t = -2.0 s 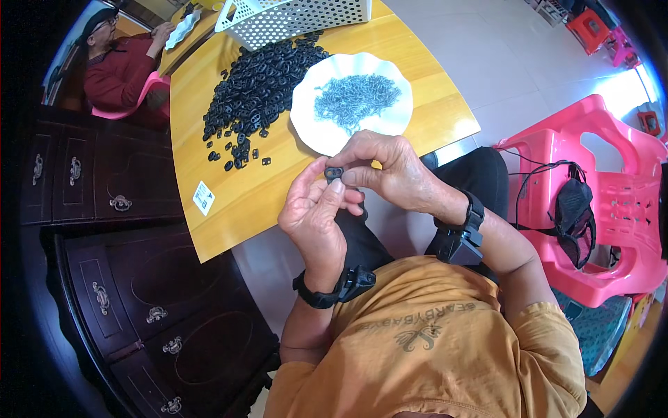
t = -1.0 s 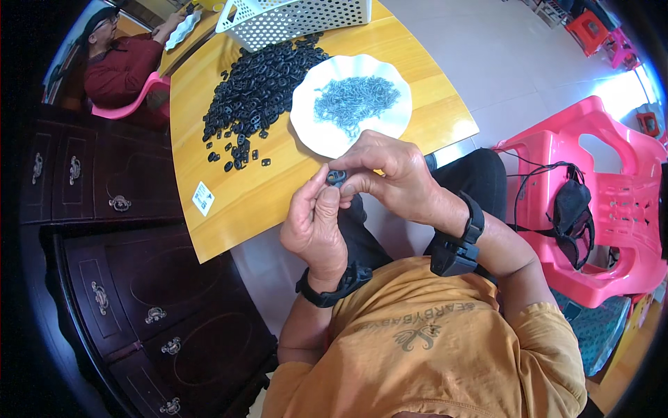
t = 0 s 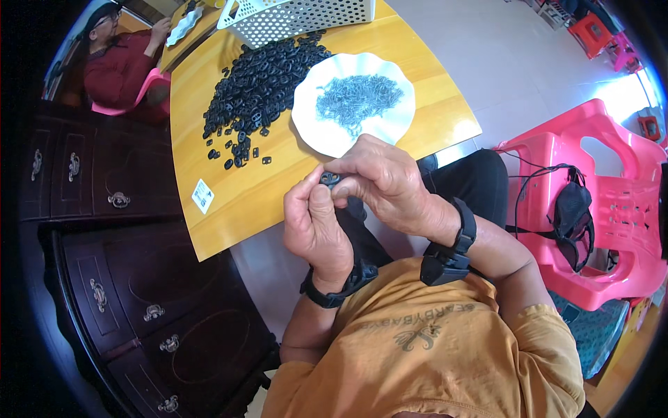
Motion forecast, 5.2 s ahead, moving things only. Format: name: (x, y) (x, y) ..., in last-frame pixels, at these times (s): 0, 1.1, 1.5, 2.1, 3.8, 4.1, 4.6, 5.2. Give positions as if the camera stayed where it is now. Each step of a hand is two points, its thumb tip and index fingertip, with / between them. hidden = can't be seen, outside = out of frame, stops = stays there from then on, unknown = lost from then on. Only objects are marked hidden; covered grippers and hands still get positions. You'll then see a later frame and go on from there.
black oval plastic buckle: (331, 179) (330, 21) outside hidden hidden hidden hidden hidden
small black rectangular buckle insert: (266, 160) (266, 160) hidden hidden hidden hidden hidden (350, 148)
left hand: (320, 185)/(319, 173) (264, 163)/(262, 152) (268, 168)/(266, 163) (281, 166)/(277, 167) (340, 133)/(340, 131) (339, 132)/(342, 139) (330, 126)/(334, 134) (341, 143)/(345, 139)
right hand: (336, 193)/(334, 167) (335, 21)/(336, 11) outside (378, 69)/(369, 63) (354, 133)/(356, 125) (352, 135)/(352, 123) (368, 124)/(361, 116) (362, 141)/(363, 136)

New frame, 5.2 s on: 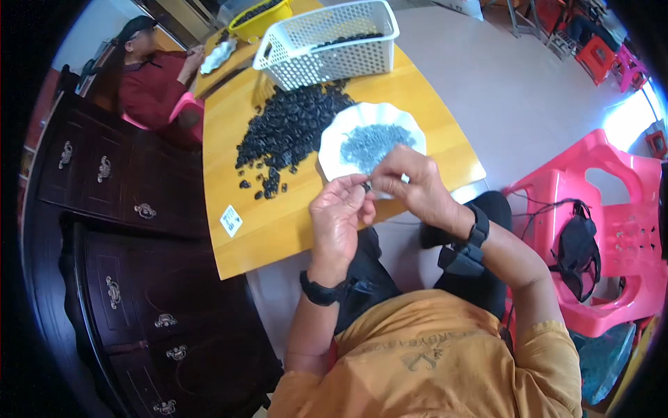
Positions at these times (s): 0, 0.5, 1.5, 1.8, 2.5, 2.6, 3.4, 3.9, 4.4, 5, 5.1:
small black rectangular buckle insert: (366, 187) (358, 199) (363, 206) (359, 211) (321, 208) (312, 208) (290, 216) (287, 217) (296, 210) (314, 203) (317, 204)
black oval plastic buckle frame: hidden hidden hidden hidden hidden hidden hidden (287, 170) (307, 184) (328, 201) (331, 200)
small metal spring clip: hidden (366, 197) (364, 204) (364, 206) hidden hidden (291, 212) (287, 213) (297, 205) (313, 205) (315, 204)
left hand: (358, 182)/(362, 179) (359, 200)/(358, 191) (366, 209)/(361, 200) (363, 212)/(358, 205) (321, 208)/(321, 205) (314, 209)/(313, 205) (291, 218)/(290, 215) (288, 219)/(288, 215) (295, 210)/(295, 206) (317, 204)/(311, 198) (320, 205)/(314, 199)
right hand: (376, 181)/(377, 176) (376, 195)/(375, 194) (372, 202)/(377, 201) (370, 205)/(374, 203) (346, 206)/(331, 195) (333, 190)/(321, 181) (286, 174)/(281, 169) (294, 174)/(292, 166) (313, 186)/(307, 180) (335, 205)/(330, 197) (335, 207)/(332, 198)

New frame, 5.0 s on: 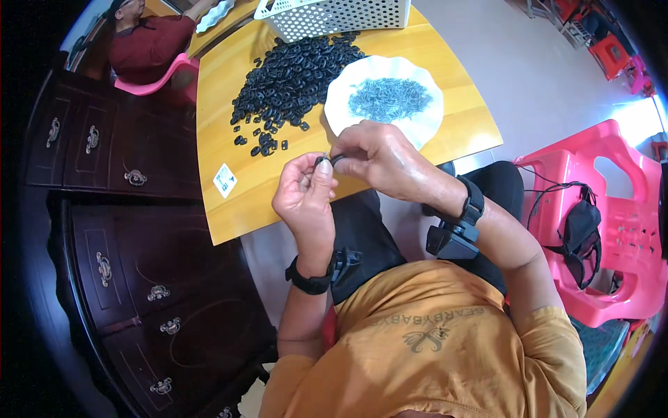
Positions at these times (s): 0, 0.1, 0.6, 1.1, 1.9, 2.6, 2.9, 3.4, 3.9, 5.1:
small black rectangular buckle insert: (322, 161) (324, 161) (336, 167) (345, 174) (351, 178) (353, 179) stops
black oval plastic buckle frame: (337, 159) (340, 157) (353, 154) (358, 159) (360, 165) (361, 167) (360, 167) stops
small metal spring clip: (319, 162) (322, 162) (339, 162) (350, 169) (355, 173) (357, 174) (357, 175) hidden hidden hidden
left hand: (324, 161)/(318, 155) (328, 163)/(322, 157) (337, 169)/(335, 163) (346, 176)/(347, 172) (351, 179)/(353, 175) (352, 180)/(354, 177) (353, 181)/(353, 177) (354, 179)/(354, 176) (357, 178)/(354, 172) (351, 180)/(341, 161)
right hand: (344, 164)/(340, 154) (344, 165)/(342, 156) (359, 157)/(352, 143) (364, 153)/(355, 151) (364, 154)/(353, 157) (363, 157)/(353, 159) (361, 159)/(353, 160) (362, 162)/(355, 161) (364, 161)/(360, 160) (362, 189)/(357, 162)

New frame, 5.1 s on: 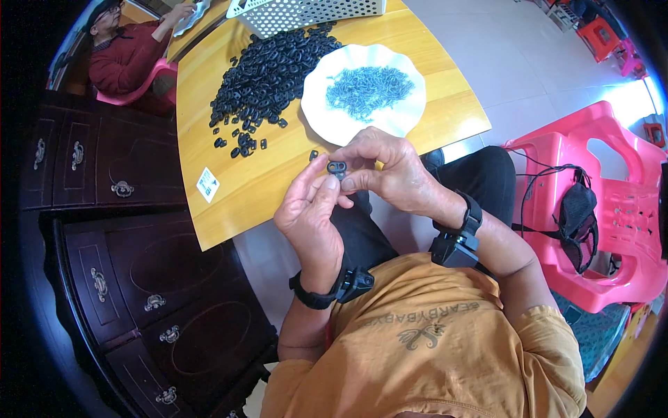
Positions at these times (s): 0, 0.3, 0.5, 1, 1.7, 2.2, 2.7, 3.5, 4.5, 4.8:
black oval plastic buckle frame: (336, 166) (338, 165) (339, 169) (338, 178) (331, 177) (343, 96) hidden hidden hidden hidden
small black rectangular buckle insert: (313, 156) (313, 156) (313, 156) (313, 156) (313, 156) (313, 156) (313, 152) (317, 163) (338, 150) (342, 137)
left hand: (331, 177)/(321, 157) (334, 177)/(322, 158) (335, 179)/(325, 162) (335, 185)/(327, 174) (318, 185)/(315, 170) (293, 172)/(285, 159) (313, 155)/(308, 154) (321, 164)/(315, 163) (337, 151)/(338, 144) (347, 140)/(344, 128)
right hand: (344, 186)/(336, 158) (346, 183)/(336, 155) (346, 185)/(336, 157) (342, 191)/(340, 167) (338, 189)/(333, 164) (352, 99)/(349, 87) outside (383, 120)/(384, 117) (378, 124)/(374, 119) (376, 115)/(368, 105)

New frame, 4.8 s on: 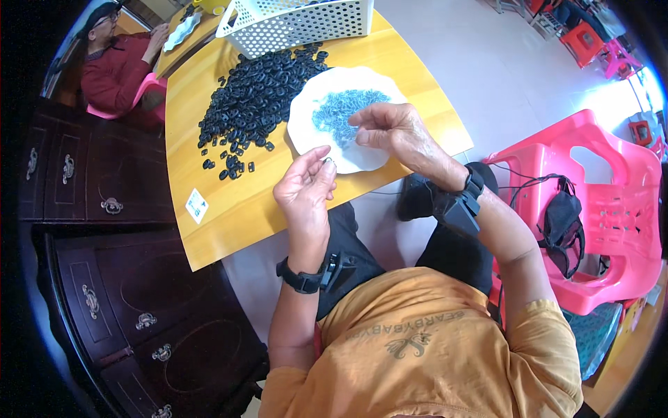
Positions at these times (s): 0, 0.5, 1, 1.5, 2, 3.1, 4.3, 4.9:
small black rectangular buckle insert: (328, 161) (329, 157) (329, 153) (330, 149) (334, 158) (343, 168) (249, 211) (238, 214)
small metal spring clip: (353, 133) (353, 139) (353, 139) (353, 139) (344, 147) (349, 161) (255, 203) (242, 207)
left hand: (332, 164)/(330, 151) (350, 152)/(348, 142) (344, 145)/(342, 139) (333, 153)/(327, 137) (338, 160)/(336, 151) (345, 172)/(342, 162) (253, 211)/(253, 206) (243, 215)/(241, 208)
right hand: (360, 139)/(353, 128) (357, 142)/(353, 127) (359, 146)/(349, 135) (361, 141)/(359, 138) (348, 148)/(349, 138) (355, 162)/(352, 151) (240, 163)/(230, 163) (239, 172)/(238, 169)

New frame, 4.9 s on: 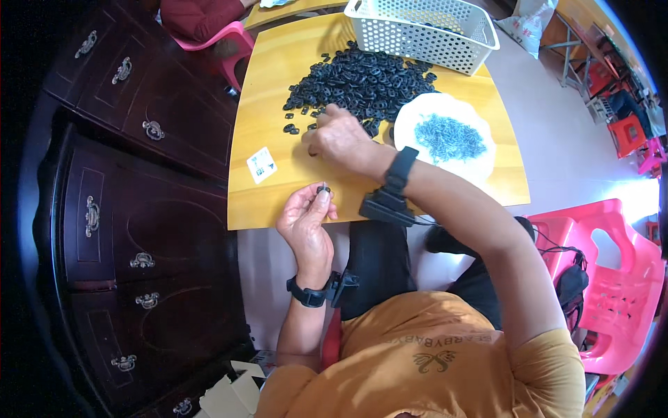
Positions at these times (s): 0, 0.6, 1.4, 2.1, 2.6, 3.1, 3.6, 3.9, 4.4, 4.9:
small black rectangular buckle insert: (324, 189) (353, 183) (410, 194) (408, 196) (412, 200) stops
black oval plastic buckle frame: (312, 152) (370, 160) (423, 180) (422, 183) (422, 186) (419, 189) (420, 188) (418, 191) stops
small metal spring clip: (325, 184) (354, 177) (413, 188) (413, 191) (416, 195) hidden hidden hidden hidden hidden
left hand: (324, 192)/(322, 185) (352, 184)/(351, 178) (410, 195)/(409, 188) (408, 197)/(407, 192) (412, 201)/(411, 195) (409, 200)/(408, 195) (409, 200)/(407, 193) (413, 202)/(408, 190) (413, 202)/(407, 183) (416, 202)/(409, 181)
right hand: (320, 150)/(320, 146) (374, 167)/(372, 155) (435, 181)/(427, 175) (435, 182)/(427, 183) (434, 186)/(428, 186) (430, 192)/(426, 190) (430, 194)/(428, 182) (426, 198)/(423, 183) (425, 200)/(422, 189) (424, 209)/(425, 196)

